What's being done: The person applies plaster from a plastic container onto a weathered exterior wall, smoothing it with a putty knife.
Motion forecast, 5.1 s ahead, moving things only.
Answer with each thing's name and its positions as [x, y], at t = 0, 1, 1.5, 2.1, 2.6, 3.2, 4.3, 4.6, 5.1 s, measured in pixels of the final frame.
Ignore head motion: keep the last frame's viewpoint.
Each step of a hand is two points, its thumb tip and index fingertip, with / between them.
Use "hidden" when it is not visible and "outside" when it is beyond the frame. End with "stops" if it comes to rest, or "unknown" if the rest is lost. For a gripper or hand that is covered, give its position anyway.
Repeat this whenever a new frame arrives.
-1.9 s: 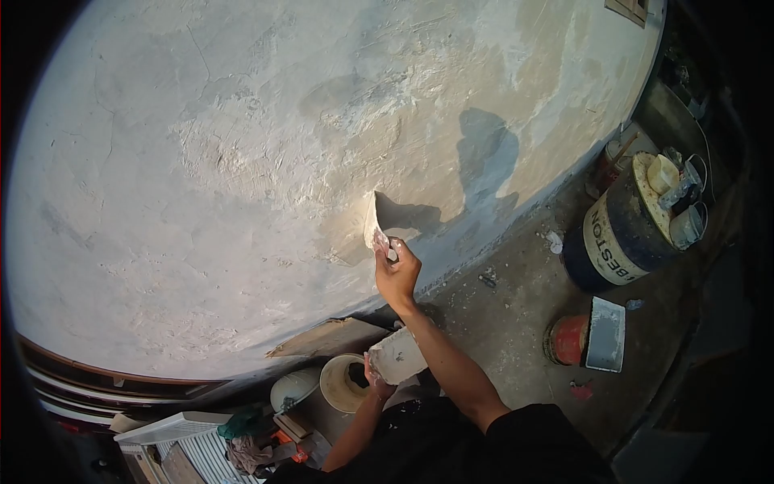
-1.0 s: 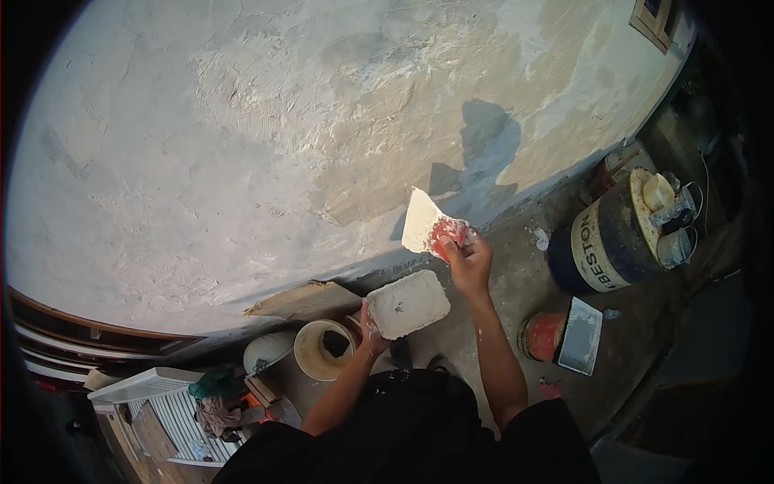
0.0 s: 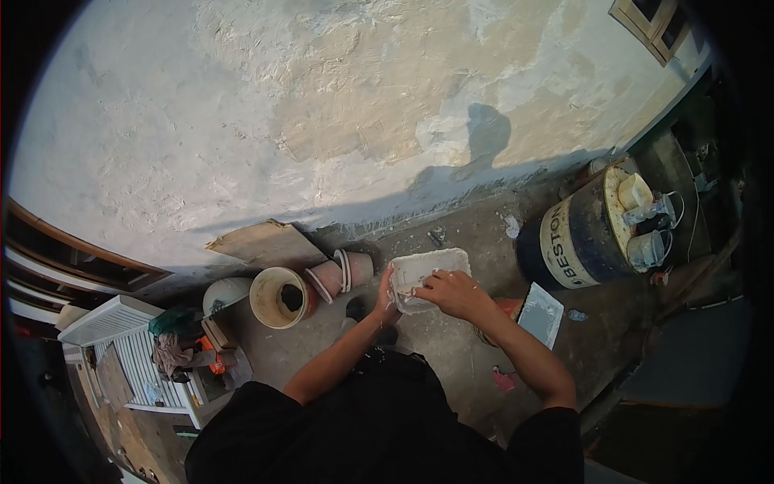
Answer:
putty knife with red handle: [414, 290] [374, 281] [356, 265] [345, 254] [340, 220] [345, 171] [336, 183] [329, 177] [312, 161]
rectangular plastic plaster container: [426, 277] [394, 286] [376, 277] [354, 268] [337, 246] [314, 236] [288, 269] [284, 266] [280, 269]
left hand: [389, 266]/[416, 264] [350, 265]/[378, 262] [333, 257]/[362, 256] [315, 245]/[343, 245] [300, 230]/[326, 227] [280, 228]/[301, 226] [258, 254]/[279, 257] stops
right hand: [432, 295]/[420, 292] [391, 282]/[383, 275] [371, 269]/[365, 263] [353, 253]/[348, 251] [347, 218]/[342, 211] [346, 175]/[354, 174] [335, 187]/[340, 186] [326, 179]/[332, 177] [305, 164]/[306, 165]

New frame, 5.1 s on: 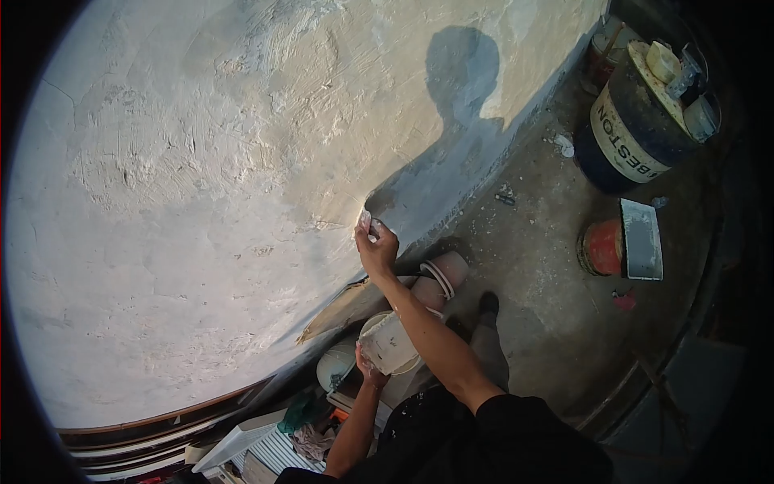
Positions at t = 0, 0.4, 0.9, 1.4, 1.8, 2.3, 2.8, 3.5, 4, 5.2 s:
putty knife with red handle: [364, 220] [411, 226] [394, 217] [362, 213] [405, 229] [390, 235] [414, 232] [391, 227] [383, 237] [385, 235]
rectangular plastic plaster container: [394, 344] [397, 338] [395, 336] [393, 344] [410, 347] [429, 365] [432, 354] [425, 360] [434, 357] [424, 364]
left hand: [358, 345]/[378, 333] [361, 340]/[379, 329] [362, 340]/[380, 326] [363, 341]/[380, 329] [382, 346]/[397, 336] [405, 361]/[417, 354] [405, 347]/[420, 342] [400, 355]/[415, 347] stops
right hand: [358, 230]/[361, 229] [408, 232]/[410, 228] [395, 225]/[395, 221] [356, 225]/[355, 226] [408, 238]/[412, 233] [383, 241]/[383, 241] [416, 237]/[417, 236] [388, 232]/[387, 231] [387, 247]/[388, 244] [384, 238]/[381, 236]

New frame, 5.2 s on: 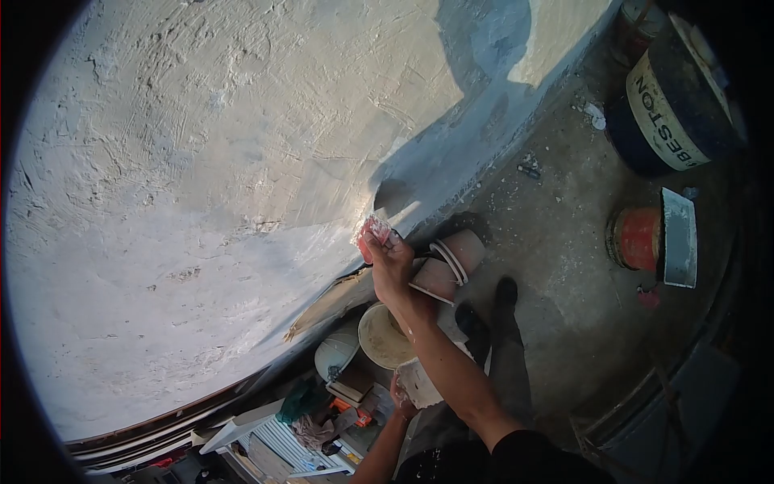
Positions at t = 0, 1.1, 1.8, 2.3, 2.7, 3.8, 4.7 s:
putty knife with red handle: [373, 230] [354, 242] [389, 235] [355, 236] [385, 252] [353, 240] [375, 239]
right hand: [370, 234]/[367, 230] [347, 252]/[347, 253] [390, 238]/[389, 235] [350, 244]/[348, 250] [383, 259]/[386, 255] [352, 251]/[351, 246] [376, 245]/[376, 240]

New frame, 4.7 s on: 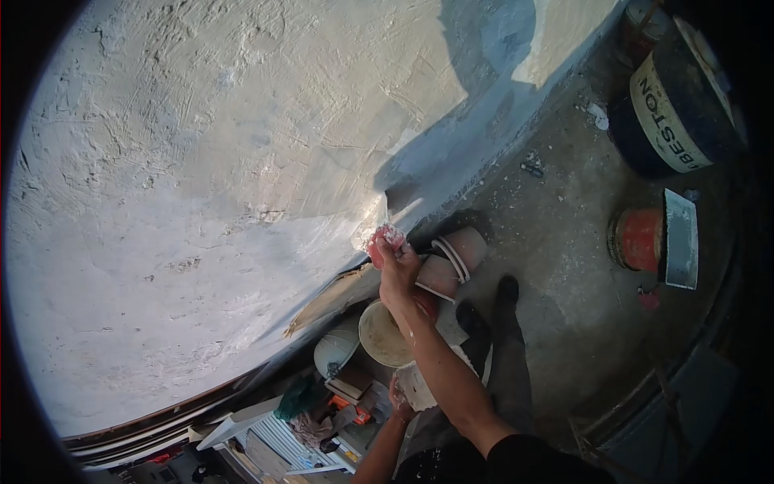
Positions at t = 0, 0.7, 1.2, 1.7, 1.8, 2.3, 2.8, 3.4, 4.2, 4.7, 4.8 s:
putty knife with red handle: [381, 232] [360, 226] [486, 272] [519, 305] [528, 292] [563, 277] [567, 292] [548, 303] [527, 290] [515, 289] [514, 289]
rectangular plastic plaster container: [424, 382] [435, 379] [444, 348] [489, 311] [491, 308] [511, 292] [526, 286] [530, 278] [532, 268] [511, 271] [510, 270]
left hand: [394, 376]/[413, 367] [394, 380]/[411, 368] [397, 351]/[419, 338] [441, 316]/[464, 301] [443, 315]/[465, 297] [464, 307]/[481, 284] [479, 306]/[496, 278] [487, 300]/[501, 271] [480, 290]/[500, 266] [465, 294]/[487, 275] [462, 293]/[484, 274]
right hand: [382, 239]/[381, 234] [359, 229]/[358, 224] [501, 278]/[501, 268] [535, 314]/[526, 305] [544, 305]/[539, 296] [571, 277]/[576, 270] [578, 284]/[580, 278] [560, 297]/[557, 293] [538, 283]/[534, 276] [527, 281]/[520, 274] [525, 280]/[519, 273]

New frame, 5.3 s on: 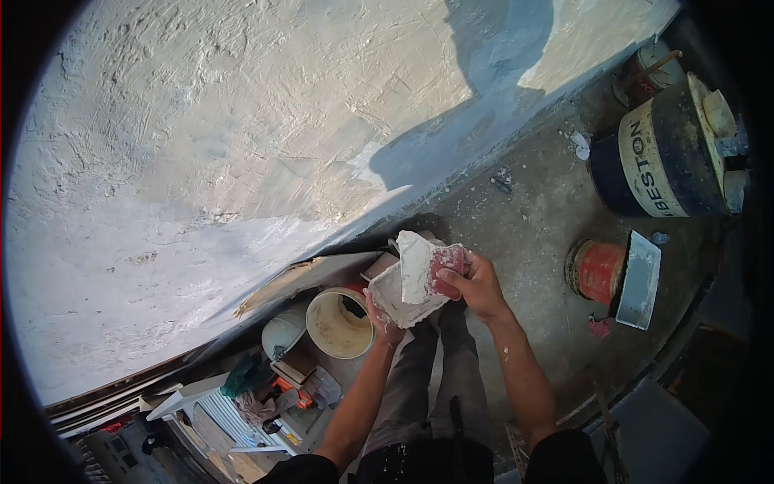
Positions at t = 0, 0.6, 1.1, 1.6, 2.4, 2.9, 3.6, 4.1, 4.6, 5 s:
putty knife with red handle: [431, 267] [344, 202] [420, 189] [390, 181] [406, 194] [387, 183] [344, 200] [421, 177] [419, 189] [419, 182]
rectangular plastic plaster container: [404, 296] [393, 300] [390, 315] [382, 323] [380, 329] [377, 332] [389, 329] [387, 336] [387, 335] [393, 337]
left hand: [366, 289]/[394, 270] [342, 313]/[363, 299] [348, 317]/[372, 304] [343, 323]/[366, 310] [341, 328]/[365, 317] [338, 331]/[362, 320] [340, 335]/[360, 325] [350, 331]/[374, 322] stops
right hand: [443, 271]/[441, 259] [339, 207]/[347, 202] [422, 194]/[427, 191] [388, 185]/[390, 183] [407, 204]/[411, 199] [391, 193]/[391, 191] [349, 223]/[356, 208] [416, 183]/[420, 180] [424, 201]/[427, 197] [420, 186]/[424, 182]

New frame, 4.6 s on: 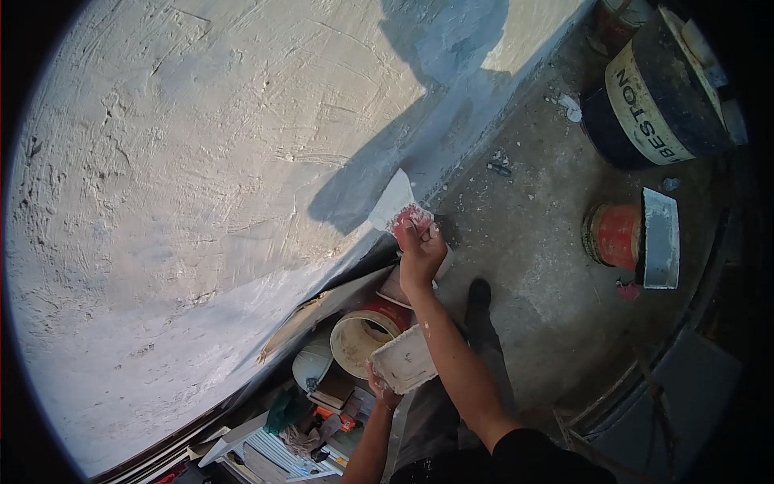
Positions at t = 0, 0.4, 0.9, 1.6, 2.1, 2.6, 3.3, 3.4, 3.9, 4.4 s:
putty knife with red handle: [402, 211] [403, 200] [385, 199] [384, 171] [431, 170] [405, 173] [429, 140] [401, 148] [441, 148] [381, 165]
right hand: [409, 224]/[412, 217] [404, 204]/[408, 198] [390, 207]/[395, 200] [377, 180]/[382, 176] [434, 177]/[438, 172] [412, 181]/[413, 175] [426, 156]/[432, 152] [395, 159]/[403, 153] [445, 166]/[449, 158] [386, 184]/[388, 174]

